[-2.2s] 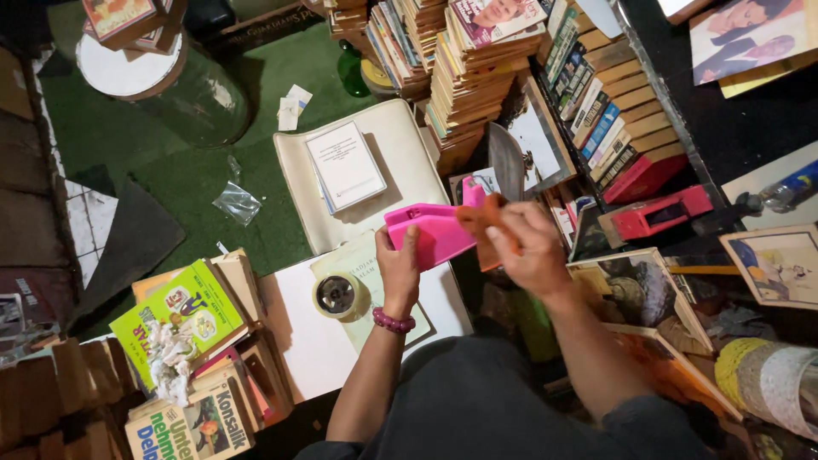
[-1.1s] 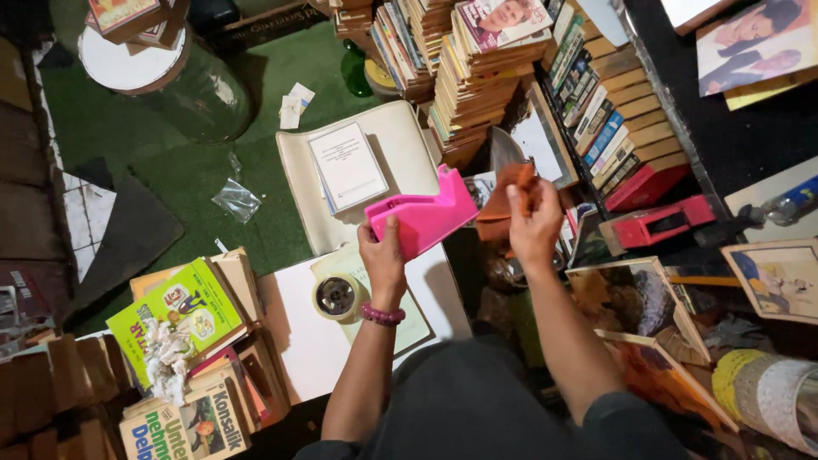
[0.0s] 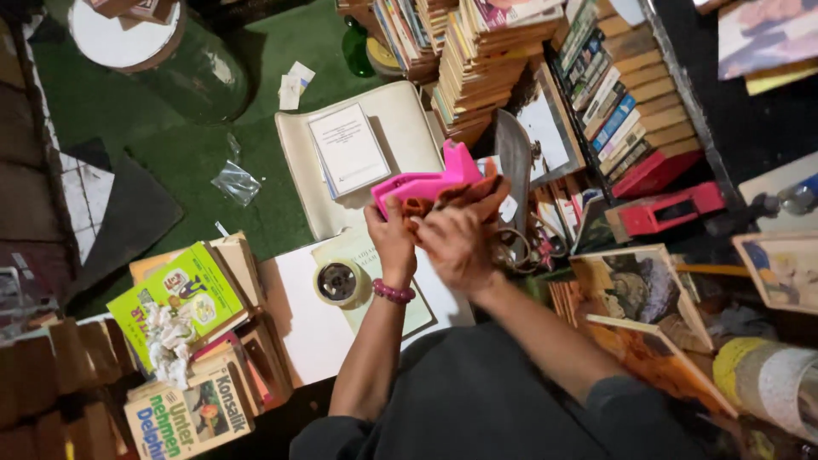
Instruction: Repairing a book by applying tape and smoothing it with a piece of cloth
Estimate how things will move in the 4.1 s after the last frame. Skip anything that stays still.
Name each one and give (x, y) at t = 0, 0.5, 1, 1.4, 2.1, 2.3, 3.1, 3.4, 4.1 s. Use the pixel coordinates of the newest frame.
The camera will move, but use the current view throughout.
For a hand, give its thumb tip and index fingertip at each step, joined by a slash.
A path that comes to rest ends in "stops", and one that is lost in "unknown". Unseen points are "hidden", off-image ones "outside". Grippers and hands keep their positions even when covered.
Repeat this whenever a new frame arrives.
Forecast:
pink tape dispenser: (428, 189) (425, 196) (428, 197) (426, 207) (426, 224) (417, 220) (425, 198) (418, 201) (436, 227)
orange-brown cloth: (460, 201) (481, 189) (464, 189) (484, 192) (449, 188) (449, 207) (466, 189) (443, 219) (466, 246)
left hand: (396, 197)/(394, 203) (391, 194)/(390, 202) (404, 203)/(389, 200) (421, 219)/(387, 206) (454, 239)/(411, 211) (440, 229)/(399, 208) (409, 202)/(393, 212) (424, 209)/(391, 213) (454, 275)/(399, 217)
right hand: (425, 226)/(420, 222) (451, 222)/(443, 206) (441, 218)/(438, 214) (486, 193)/(489, 183) (446, 192)/(461, 183) (445, 201)/(458, 180) (446, 210)/(440, 196) (440, 225)/(437, 210) (467, 230)/(462, 223)

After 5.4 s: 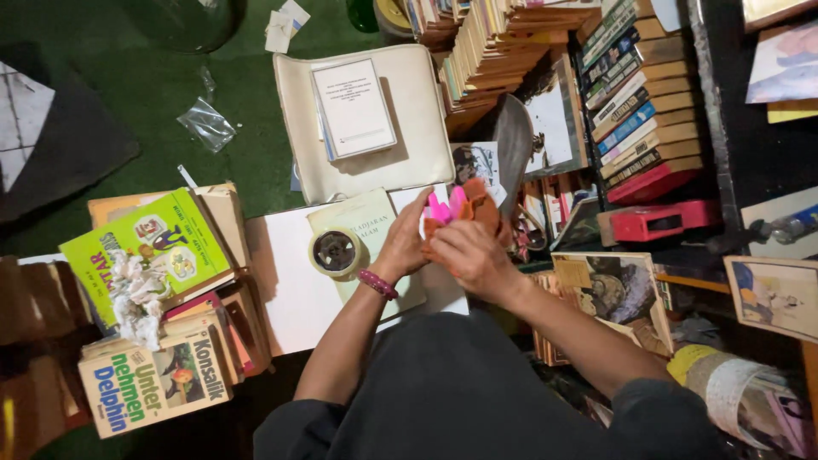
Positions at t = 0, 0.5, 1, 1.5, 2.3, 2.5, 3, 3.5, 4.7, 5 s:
pink tape dispenser: (445, 210) (444, 227) (442, 205) (435, 223) (426, 215) (425, 207) (426, 206) (425, 215) (426, 236) (423, 235)
orange-brown cloth: (476, 212) (454, 208) (497, 233) (485, 255) (435, 241) (436, 244) (434, 240) (431, 235) (427, 240) (423, 238)
left hand: (446, 251)/(429, 187) (452, 256)/(430, 193) (448, 226)/(454, 207) (428, 257)/(449, 241) (429, 250)/(427, 222) (425, 235)/(427, 217) (423, 220)/(427, 209) (423, 254)/(422, 232) (434, 197)/(437, 191) (436, 194)/(437, 189)
right hand: (437, 242)/(430, 233) (446, 219)/(441, 207) (505, 214)/(502, 211) (495, 220)/(491, 218) (439, 227)/(432, 218) (436, 243)/(437, 212) (450, 255)/(438, 228) (446, 242)/(435, 210) (443, 249)/(435, 226) (441, 251)/(436, 233)

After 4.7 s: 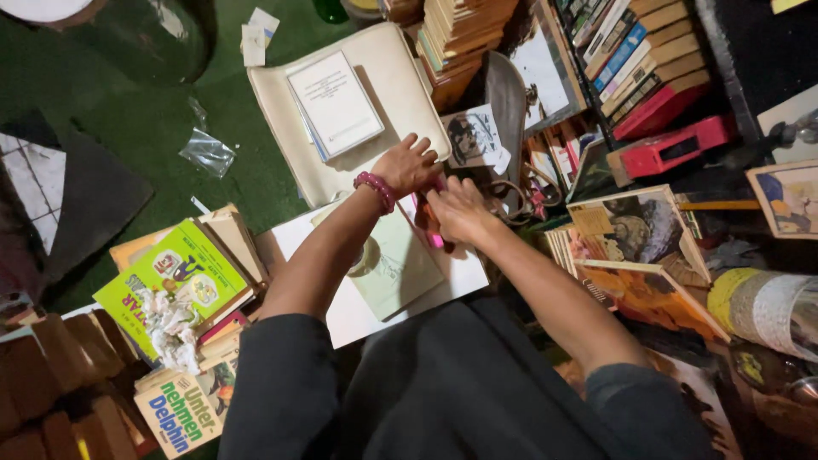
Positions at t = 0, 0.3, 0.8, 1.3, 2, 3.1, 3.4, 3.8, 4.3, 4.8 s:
pink tape dispenser: (429, 211) (427, 211) (434, 202) (436, 202) (441, 209) (427, 192) (426, 188) (427, 189) (423, 192) (419, 195)
orange-brown cloth: (432, 215) (427, 213) (435, 226) (441, 224) (511, 216) (453, 234) (445, 245) (446, 234) (425, 202) (424, 203)
left hand: (430, 170)/(432, 164) (431, 167)/(433, 162) (429, 166)/(432, 162) (432, 169)/(431, 163) (430, 169)/(432, 163) (401, 177)/(424, 134) (408, 147)/(433, 154) stops
right hand: (449, 221)/(437, 200) (447, 223)/(439, 207) (461, 243)/(441, 211) (462, 237)/(453, 212) (512, 242)/(516, 200) (459, 256)/(467, 237) (438, 277)/(458, 237) (436, 260)/(446, 235) (422, 200)/(432, 180) (433, 203)/(430, 196)

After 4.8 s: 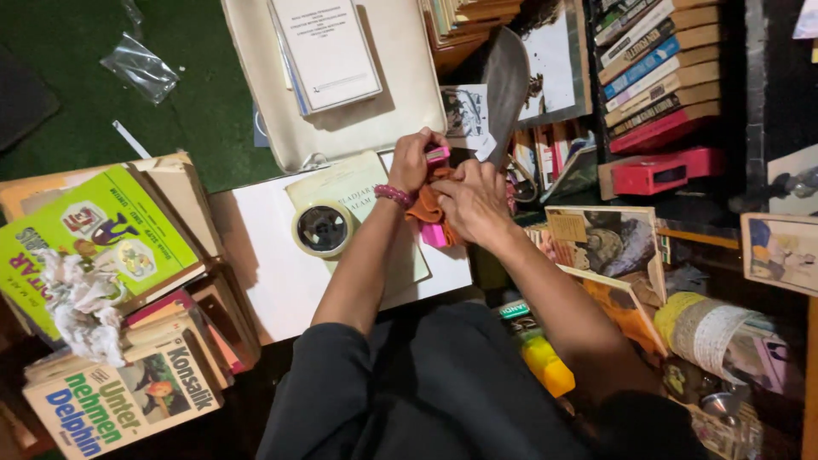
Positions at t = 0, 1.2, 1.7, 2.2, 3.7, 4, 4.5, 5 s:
orange-brown cloth: (431, 199) (466, 264) (439, 264) (438, 273) outside outside (540, 74) (291, 250)
left hand: (427, 133)/(451, 152) (432, 137)/(451, 150) (433, 138)/(452, 149) (434, 141)/(449, 151) outside outside (561, 118)/(544, 78) (283, 283)/(274, 271)
right hand: (442, 202)/(438, 193) (486, 270)/(485, 254) (449, 290)/(458, 256) (461, 277)/(458, 265) outside outside (569, 144)/(560, 111) (298, 301)/(302, 299)

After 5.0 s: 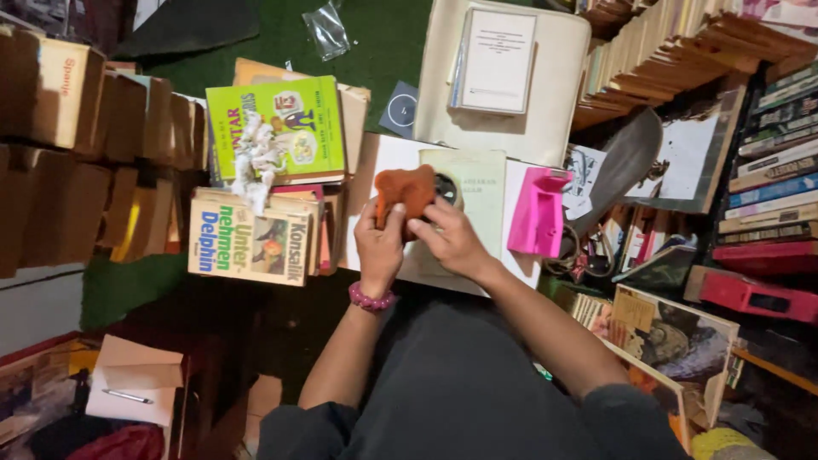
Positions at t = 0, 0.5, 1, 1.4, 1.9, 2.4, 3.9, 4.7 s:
orange-brown cloth: (404, 195) (390, 196) (377, 211) stops
roll of clear tape with black core: (444, 192) (429, 195) (434, 193) (456, 185) (531, 205) (570, 205) (556, 241) (556, 230)
left hand: (401, 208)/(399, 196) (402, 218)/(389, 184) (412, 204)/(414, 173) (428, 192)/(426, 162) (521, 203)/(532, 166) (563, 198)/(577, 167) (570, 272)/(544, 258) (567, 256)/(547, 242)
right hand: (410, 224)/(412, 225) (429, 209)/(436, 180) (444, 197)/(454, 189) (474, 197)/(487, 177) (543, 224)/(566, 197) (574, 244)/(596, 212) (578, 202)/(560, 182) (576, 186)/(565, 173)

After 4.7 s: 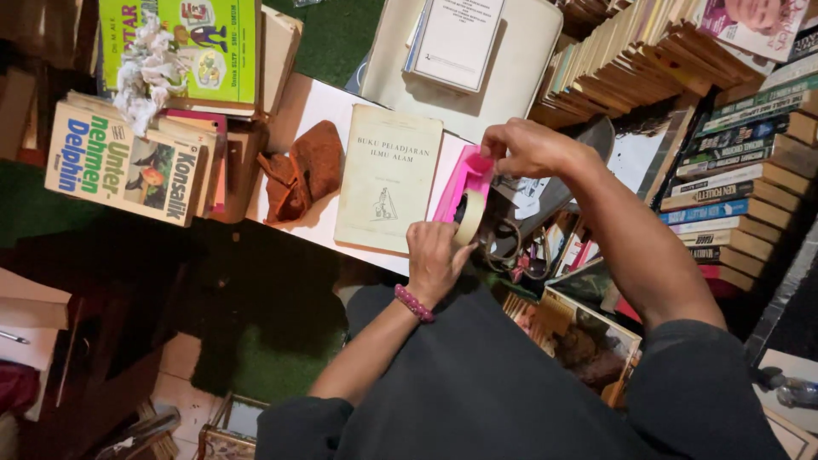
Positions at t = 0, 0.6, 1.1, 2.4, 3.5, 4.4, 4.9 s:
pink tape dispenser: (464, 192) (468, 190) (471, 188) (466, 186) (472, 173) stops
roll of clear tape with black core: (469, 216) (470, 205) (467, 202) (472, 176) (481, 164) stops
left hand: (476, 245)/(458, 228) (485, 244)/(471, 213) (459, 231)/(453, 183) (483, 153)/(506, 161) (437, 230)/(443, 204) (445, 219)/(445, 193) (441, 214)/(439, 187)
right hand: (498, 173)/(491, 158) (500, 169)/(493, 156) (509, 172)/(505, 160) (453, 226)/(469, 230) (455, 222)/(458, 223) (453, 222)/(453, 224) (438, 252)/(445, 244)

